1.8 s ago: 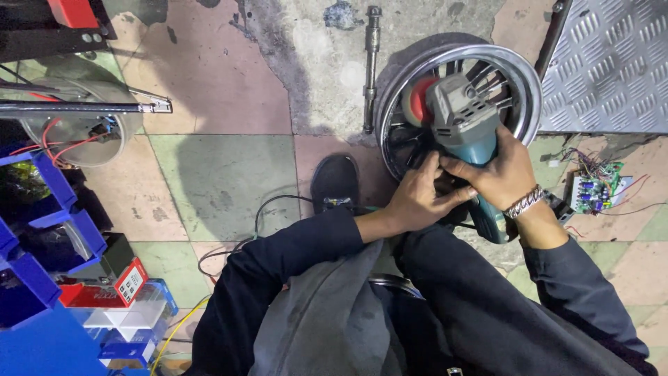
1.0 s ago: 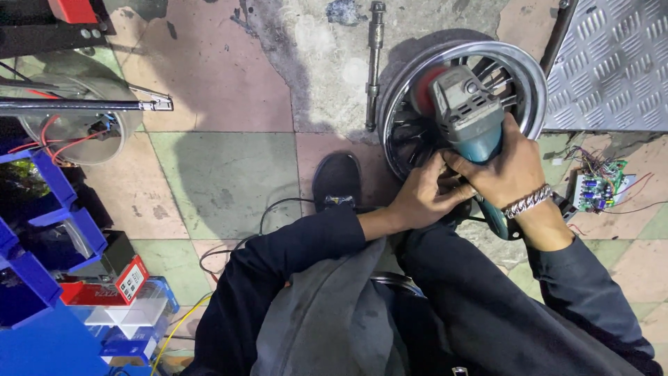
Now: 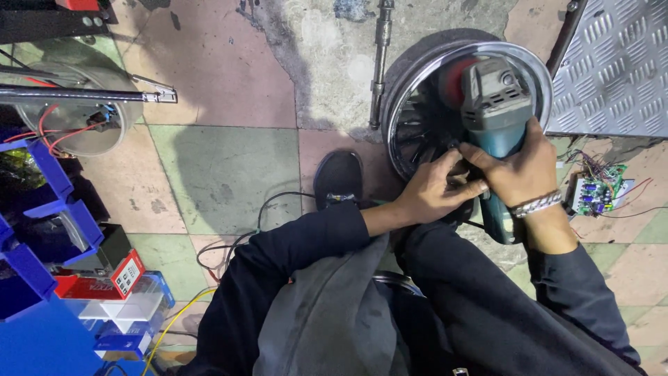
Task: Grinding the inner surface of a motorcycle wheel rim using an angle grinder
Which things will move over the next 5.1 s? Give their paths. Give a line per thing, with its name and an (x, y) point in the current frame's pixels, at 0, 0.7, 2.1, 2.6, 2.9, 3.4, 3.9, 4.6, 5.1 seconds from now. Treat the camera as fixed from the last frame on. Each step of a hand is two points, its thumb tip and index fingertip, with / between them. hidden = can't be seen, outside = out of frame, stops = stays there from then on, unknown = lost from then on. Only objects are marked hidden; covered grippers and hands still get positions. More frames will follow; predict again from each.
teal angle grinder with red wire cup brush: (496, 125) (468, 130) (464, 131) (462, 148) (454, 159) (453, 166) (450, 153) (452, 159) (460, 157)
left hand: (481, 191)/(474, 162) (472, 185)/(465, 165) (465, 188)/(455, 163) (468, 205)/(450, 183) (459, 213)/(444, 193) (455, 222)/(439, 201) (456, 207)/(443, 185) (456, 214)/(440, 191) (463, 213)/(446, 194)
right hand: (469, 150)/(507, 128) (442, 156)/(480, 132) (433, 160)/(477, 132) (434, 177)/(474, 147) (430, 188)/(467, 157) (428, 193)/(465, 163) (426, 181)/(461, 150) (427, 188)/(464, 156) (437, 186)/(474, 160)

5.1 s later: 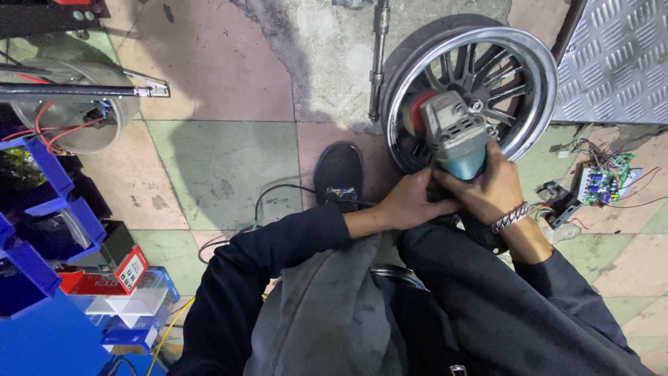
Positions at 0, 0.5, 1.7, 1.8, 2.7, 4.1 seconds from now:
teal angle grinder with red wire cup brush: (459, 146) (454, 140) (458, 125) (453, 128) (465, 117) (443, 141)
left hand: (462, 203)/(445, 185) (456, 200)/(442, 176) (463, 187)/(449, 168) (462, 190)/(449, 171) (457, 179)/(446, 161) (447, 201)/(442, 183)
right hand: (436, 176)/(474, 150) (431, 168)/(467, 143) (427, 153)/(466, 129) (425, 157)/(464, 131) (435, 139)/(477, 120) (426, 173)/(459, 140)

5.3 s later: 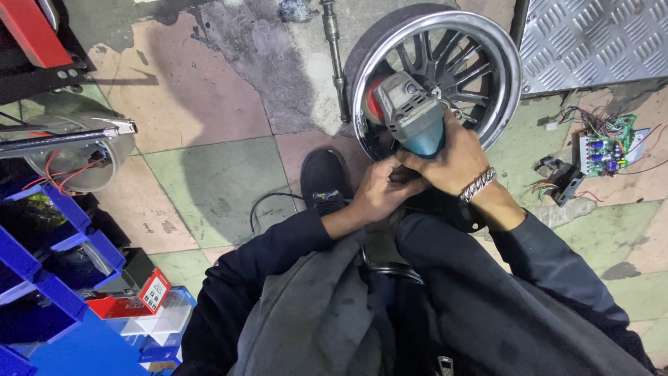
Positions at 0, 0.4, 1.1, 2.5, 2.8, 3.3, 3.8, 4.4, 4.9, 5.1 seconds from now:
teal angle grinder with red wire cup brush: (417, 124) (415, 126) (416, 141) (418, 128) (418, 132) (420, 123) (424, 116) stops
left hand: (430, 182)/(418, 169) (420, 186)/(418, 170) (410, 187)/(416, 181) (421, 185)/(422, 170) (423, 188)/(425, 173) (421, 183)/(420, 170) (425, 178)/(418, 168) (433, 177)/(417, 175) (429, 178)/(414, 175) (435, 176)/(420, 171)
right hand: (400, 156)/(432, 124) (397, 163)/(431, 128) (402, 173)/(437, 135) (400, 158)/(430, 130) (404, 166)/(433, 139) (402, 156)/(437, 130) (399, 148)/(440, 118) (401, 149)/(438, 117) (404, 147)/(437, 121) (404, 149)/(438, 125)

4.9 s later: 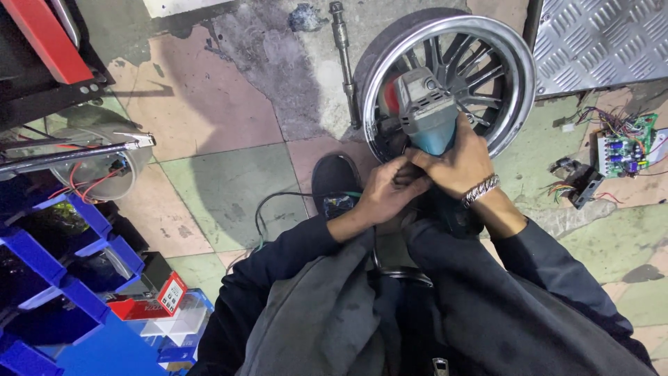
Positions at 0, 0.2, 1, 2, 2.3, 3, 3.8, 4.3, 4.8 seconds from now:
teal angle grinder with red wire cup brush: (429, 120) (432, 122) (420, 145) (429, 157) (424, 159) (423, 153) (423, 154) (427, 143) (446, 98)
left hand: (435, 180)/(420, 177) (441, 179)/(426, 173) (430, 201)/(427, 184) (430, 210)/(428, 195) (429, 211)/(424, 195) (424, 205)/(419, 190) (425, 205)/(421, 189) (427, 198)/(422, 184) (441, 161)/(433, 149)
right hand: (410, 149)/(444, 123) (410, 151)/(445, 126) (409, 178)/(442, 139) (411, 193)/(450, 149) (410, 190)/(443, 153) (405, 185)/(441, 142) (408, 185)/(441, 142) (409, 178)/(449, 137) (418, 132)/(462, 104)

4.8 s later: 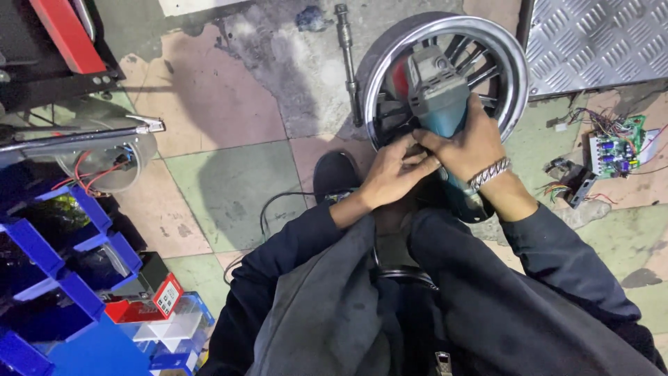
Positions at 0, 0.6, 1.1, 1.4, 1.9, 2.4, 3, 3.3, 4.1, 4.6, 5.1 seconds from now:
teal angle grinder with red wire cup brush: (439, 100) (512, 102) (515, 120) (514, 124) (510, 124) (499, 123) (495, 124) (482, 126) (477, 128) stops
left hand: (436, 161)/(428, 149) (495, 161)/(488, 141) (495, 174)/(482, 153) (493, 177)/(482, 158) (484, 182)/(472, 174) (478, 174)/(470, 170) (466, 173)/(479, 151) (464, 173)/(472, 161) (461, 173)/(465, 162) stops
right hand: (414, 133)/(456, 106) (488, 130)/(517, 102) (490, 144)/(518, 124) (491, 147)/(518, 127) (484, 147)/(519, 128) (465, 140)/(512, 133) (462, 139)/(512, 126) (456, 140)/(504, 123) (455, 143)/(501, 122) stops

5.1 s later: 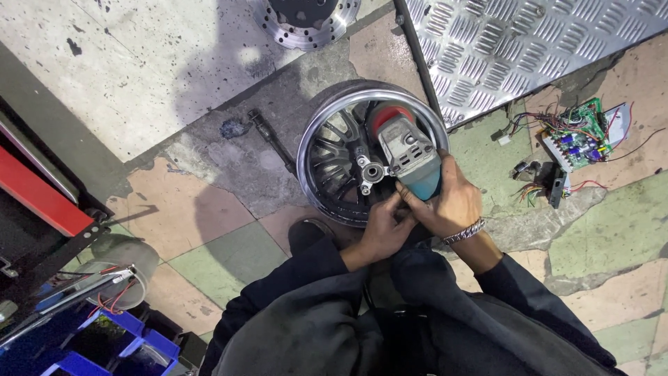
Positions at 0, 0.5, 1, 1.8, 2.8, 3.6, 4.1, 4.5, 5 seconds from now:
teal angle grinder with red wire cup brush: (415, 166) (417, 167) (427, 173) (425, 170) (435, 177) (427, 167) stops
left hand: (416, 213)/(417, 204) (418, 212)/(416, 204) (423, 215)/(422, 207) (429, 218)/(420, 207) (432, 223)/(418, 213) (424, 212)/(416, 198) stops
right hand: (398, 188)/(438, 152) (398, 188)/(438, 154) (403, 188)/(447, 159) (405, 193)/(443, 161) (407, 199)/(449, 174) (400, 190)/(442, 167) (401, 184)/(434, 160) (396, 185)/(436, 163) (396, 188)/(437, 160)

